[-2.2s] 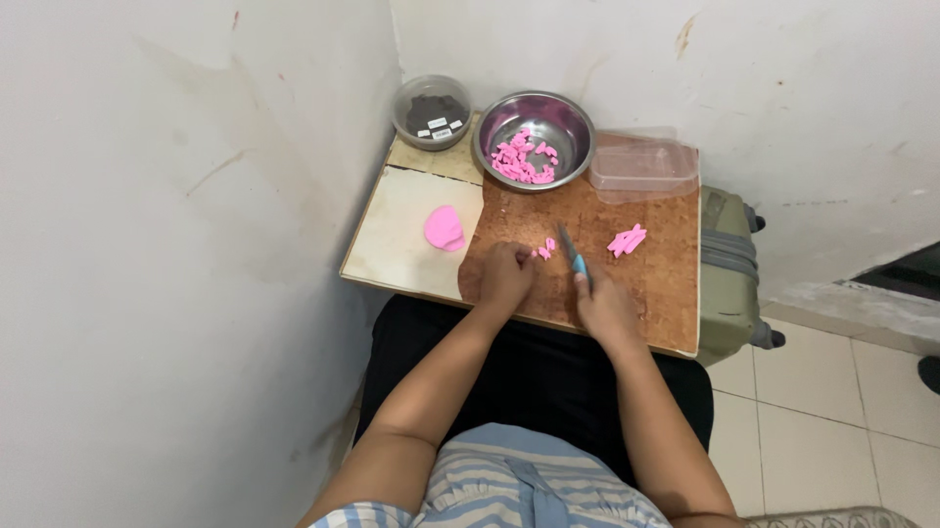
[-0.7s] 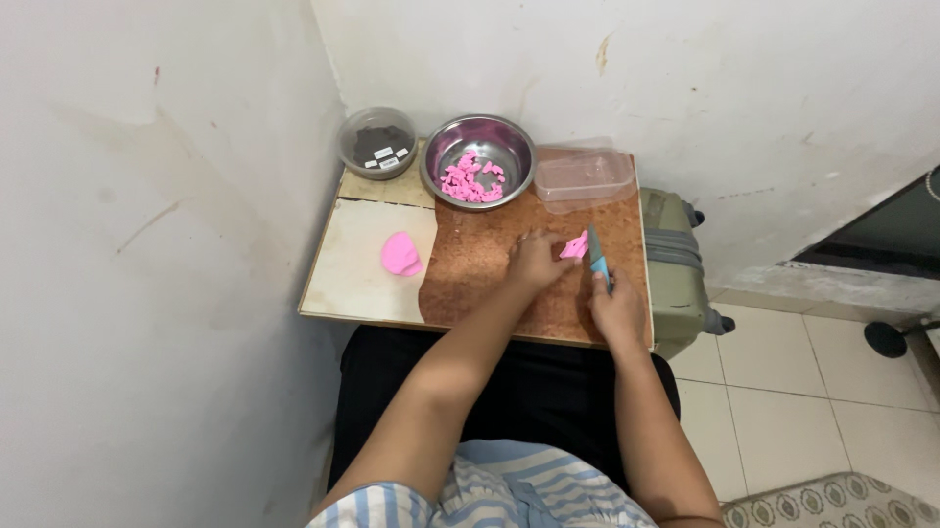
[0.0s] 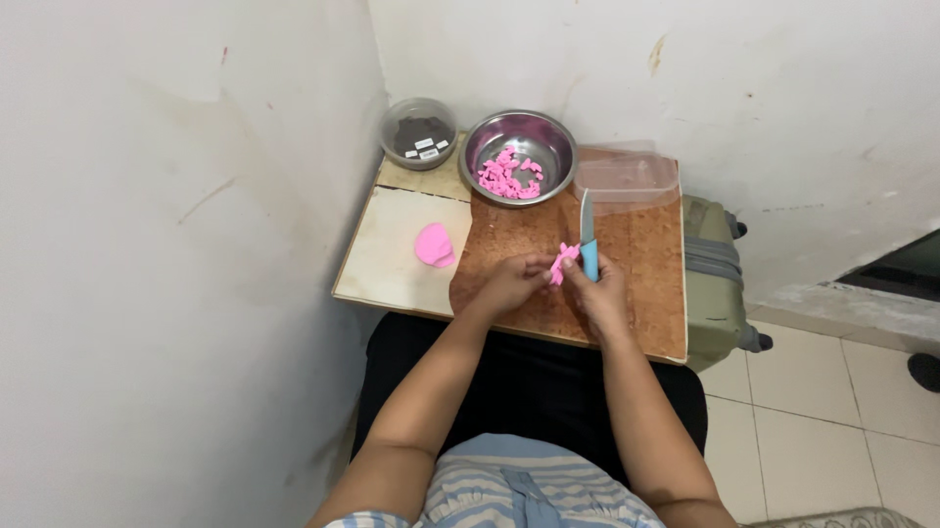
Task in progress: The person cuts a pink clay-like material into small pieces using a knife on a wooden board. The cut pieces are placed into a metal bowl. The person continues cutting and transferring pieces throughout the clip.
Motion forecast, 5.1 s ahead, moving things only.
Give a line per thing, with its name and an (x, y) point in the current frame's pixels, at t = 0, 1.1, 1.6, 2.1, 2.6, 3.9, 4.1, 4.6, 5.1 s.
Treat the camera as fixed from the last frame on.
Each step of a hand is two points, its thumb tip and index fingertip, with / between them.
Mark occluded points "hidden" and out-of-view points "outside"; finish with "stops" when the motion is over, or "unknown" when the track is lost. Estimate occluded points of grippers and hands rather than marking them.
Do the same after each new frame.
knife with blue handle: (589, 242) (566, 253) (582, 249) (584, 250) (588, 246) (623, 246) (618, 219) (578, 242) (558, 252)
bunch of pink clay strips: (562, 263) (544, 277) (549, 273) (543, 266) (538, 270) (508, 274) (513, 266) (527, 269) hidden
pink clay strip: hidden hidden hidden (566, 269) (597, 244) stops
pink clay strip: hidden hidden hidden hidden hidden (595, 257) (590, 234) stops
left hand: (553, 275)/(561, 261) (543, 263)/(545, 270) (546, 266)/(546, 270) (538, 258)/(531, 260) (536, 258)/(542, 261) (531, 274)/(528, 271) (534, 259)/(532, 262) stops
right hand: (567, 259)/(568, 262) (555, 273)/(554, 273) (558, 265)/(561, 273) (567, 265)/(569, 271) (567, 264)/(578, 259) (594, 262)/(599, 263) (599, 230)/(598, 244) (557, 266)/(560, 266) (536, 273)/(538, 265)

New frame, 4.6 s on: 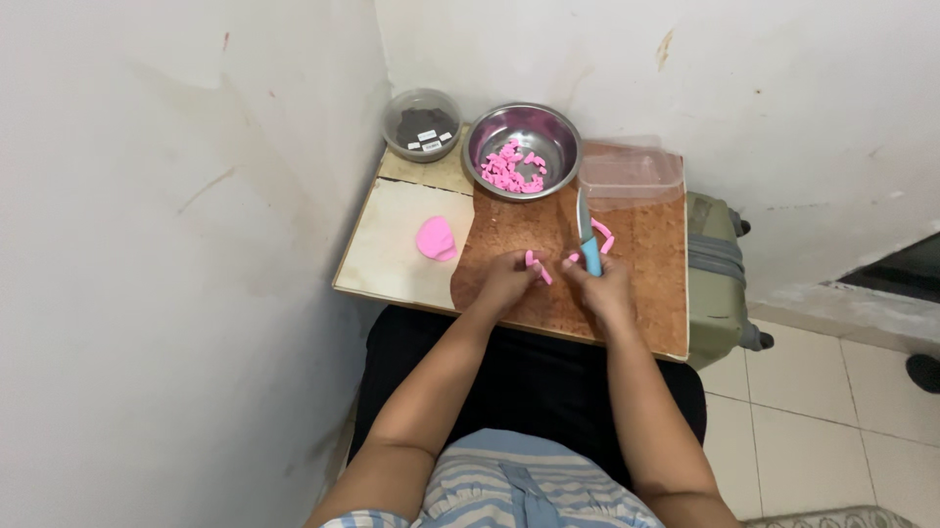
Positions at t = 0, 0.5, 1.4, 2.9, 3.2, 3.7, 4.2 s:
knife with blue handle: (587, 241) (567, 249) (629, 239) (548, 275) (543, 276) (542, 277) (536, 264)
pink clay strip: hidden (542, 256) (528, 247) (525, 257) stops
tapered pink clay strip: hidden hidden (615, 255) (634, 252) stops
left hand: (542, 262)/(546, 257) (543, 262)/(543, 254) (528, 254)/(522, 250) (525, 257)/(524, 255) (524, 259)/(523, 257) stops
right hand: (566, 263)/(569, 263) (545, 270)/(547, 262) (613, 255)/(626, 258) (552, 297)/(553, 274) (549, 300)/(549, 277) (552, 299)/(552, 277) (541, 286)/(542, 263)

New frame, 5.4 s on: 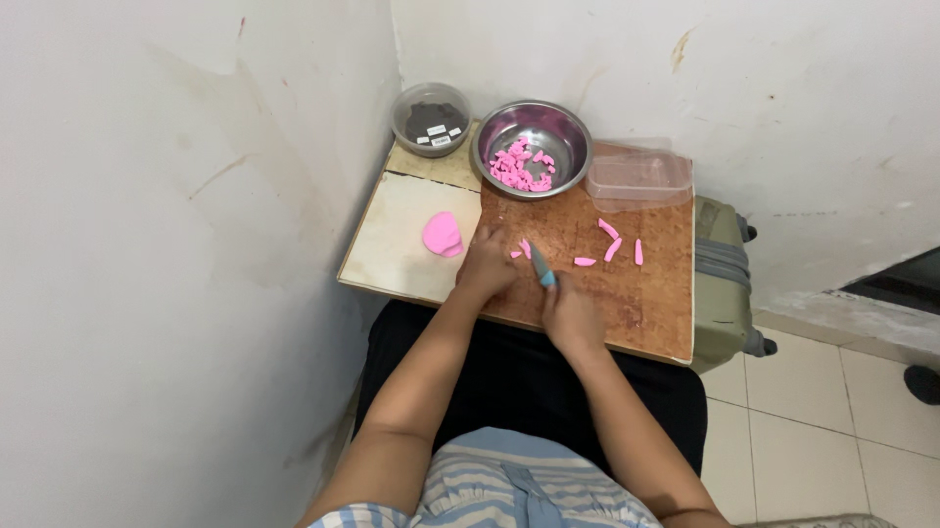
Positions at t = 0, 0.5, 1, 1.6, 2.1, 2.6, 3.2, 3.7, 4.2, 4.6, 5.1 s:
knife with blue handle: (543, 273) (538, 257) (573, 252) (606, 252) (606, 256) (546, 266) (532, 261) (539, 270) (534, 267) (531, 268) (550, 276)
pink clay strip: (523, 249) (520, 226) (520, 193) (520, 151) hidden hidden hidden hidden hidden hidden hidden
short pink clay strip: (585, 261) (585, 261) (585, 261) (585, 261) (580, 262) (520, 244) (518, 249) (518, 250) (523, 247) (528, 251) (525, 257)
left hand: (512, 261)/(509, 225) (514, 235)/(515, 224) (505, 223)/(508, 214) (527, 164)/(527, 155) (579, 265)/(574, 256) (518, 253)/(516, 244) (513, 254)/(515, 248) (514, 253)/(512, 250) (516, 253)/(509, 252) (514, 254)/(509, 253) (507, 251)/(507, 249)
right hand: (550, 285)/(556, 276) (546, 268)/(549, 254) (581, 264)/(583, 251) (613, 267)/(617, 255) (613, 271)/(616, 261) (553, 284)/(557, 265) (536, 281)/(535, 261) (546, 292)/(546, 270) (540, 290)/(540, 270) (536, 285)/(536, 263) (559, 295)/(559, 278)

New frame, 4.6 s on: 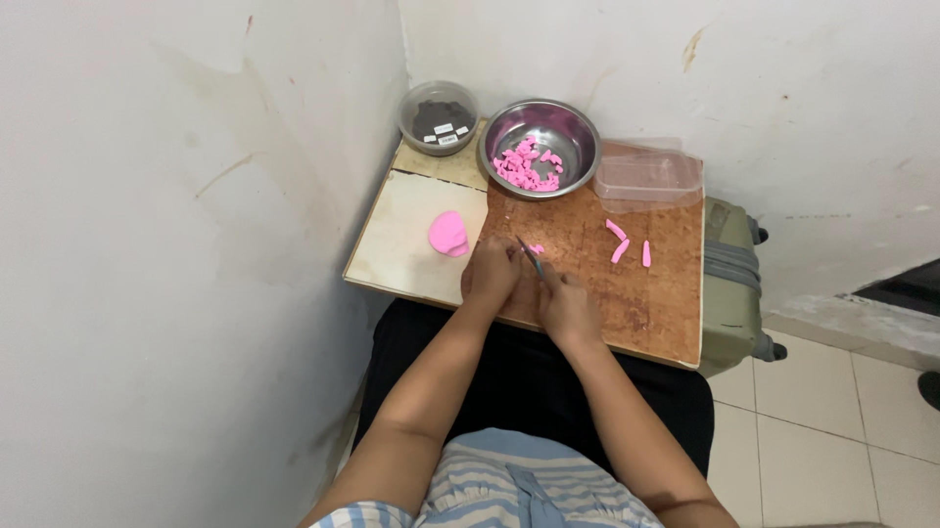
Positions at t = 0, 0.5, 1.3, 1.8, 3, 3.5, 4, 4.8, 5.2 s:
knife with blue handle: (538, 267) (557, 275) (554, 253) (633, 248) (558, 255) (549, 261) stops
short pink clay strip: (535, 249) (532, 256) (532, 221) hidden hidden hidden hidden hidden hidden
pink clay strip: (620, 251) (620, 251) (620, 251) (620, 251) (537, 238) (536, 242) (539, 239) (538, 245) (534, 246)
left hand: (521, 252)/(516, 251) (514, 249)/(513, 247) (533, 228)/(528, 212) (579, 203)/(578, 195) (534, 239)/(530, 234) (534, 241)/(535, 236) (536, 243)/(532, 240) stops
right hand: (542, 284)/(543, 262) (566, 294)/(566, 277) (562, 267)/(564, 252) (634, 264)/(633, 253) (562, 275)/(563, 252) (552, 283)/(553, 258) (553, 286)/(553, 264) (552, 289)/(552, 269) (553, 294)/(557, 269)

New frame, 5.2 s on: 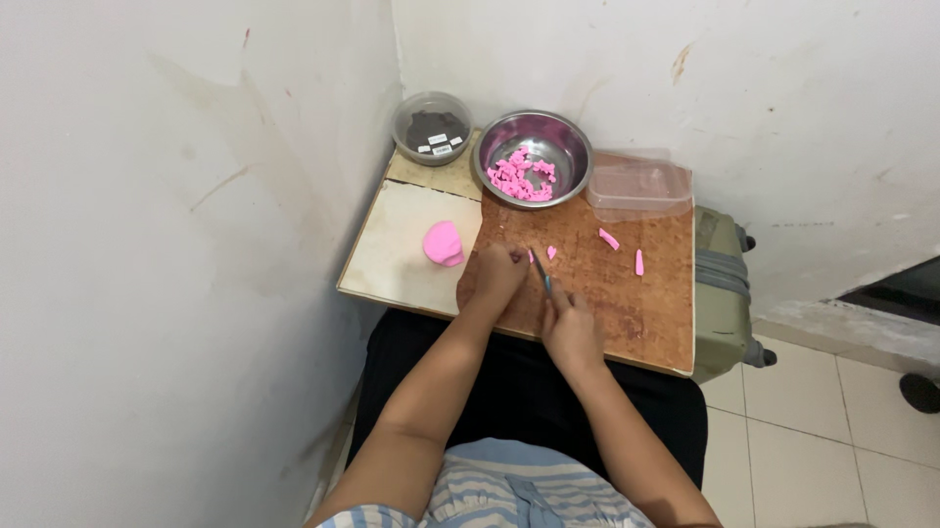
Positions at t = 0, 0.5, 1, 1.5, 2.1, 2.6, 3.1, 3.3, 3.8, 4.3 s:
knife with blue handle: (546, 279) (542, 275) (539, 280) (564, 283) (553, 267) (586, 204) (655, 259) (648, 263) (591, 267) (567, 272)
pink clay strip: (530, 257) (532, 255) (536, 253) (531, 255) (540, 244) (521, 170) hidden hidden hidden hidden
pink clay strip: (609, 238) (609, 238) (609, 238) (609, 238) (609, 238) (616, 239) (623, 241) (615, 242) (550, 244) (537, 248)
left hand: (528, 254)/(523, 255) (527, 260)/(525, 254) (526, 264)/(525, 260) (519, 255)/(517, 255) (538, 251)/(533, 237) (519, 182)/(520, 165) (603, 244)/(619, 233) (606, 244)/(615, 240) (554, 247)/(545, 240) (539, 253)/(535, 246)
right hand: (550, 305)/(553, 279) (545, 295)/(544, 275) (544, 302)/(545, 279) (570, 301)/(573, 285) (561, 279)/(564, 264) (587, 221)/(593, 198) (655, 277)/(663, 260) (651, 279)/(658, 263) (598, 288)/(603, 267) (570, 289)/(575, 267)

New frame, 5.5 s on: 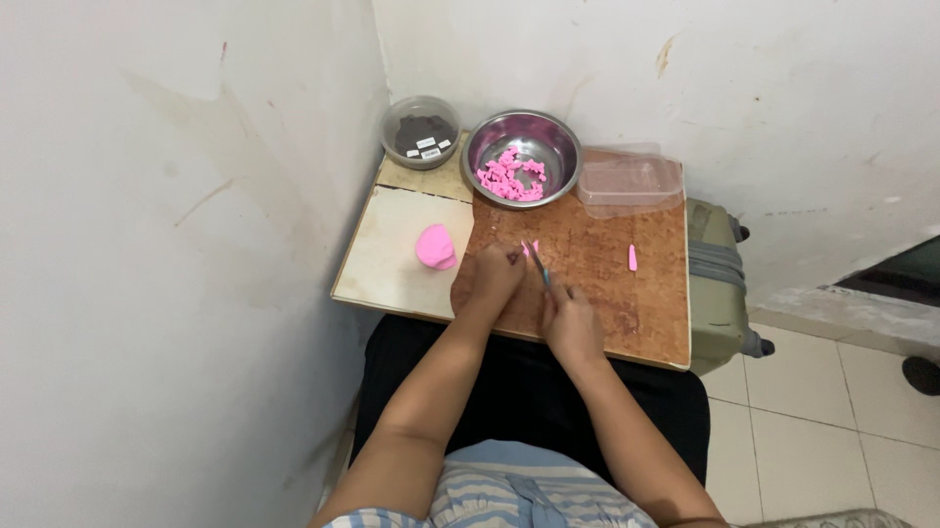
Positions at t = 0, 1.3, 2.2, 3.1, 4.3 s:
knife with blue handle: (543, 271) (533, 263) (538, 274) (543, 292) (582, 236)
pink clay strip: (529, 249) (529, 250) (532, 250) (528, 253) (519, 166)
left hand: (525, 254)/(522, 253) (522, 257)/(519, 256) (521, 257)/(514, 262) (515, 258)/(511, 260) (526, 185)/(521, 155)
right hand: (548, 297)/(550, 275) (539, 284)/(539, 263) (544, 298)/(544, 277) (551, 311)/(550, 289) (590, 250)/(593, 231)

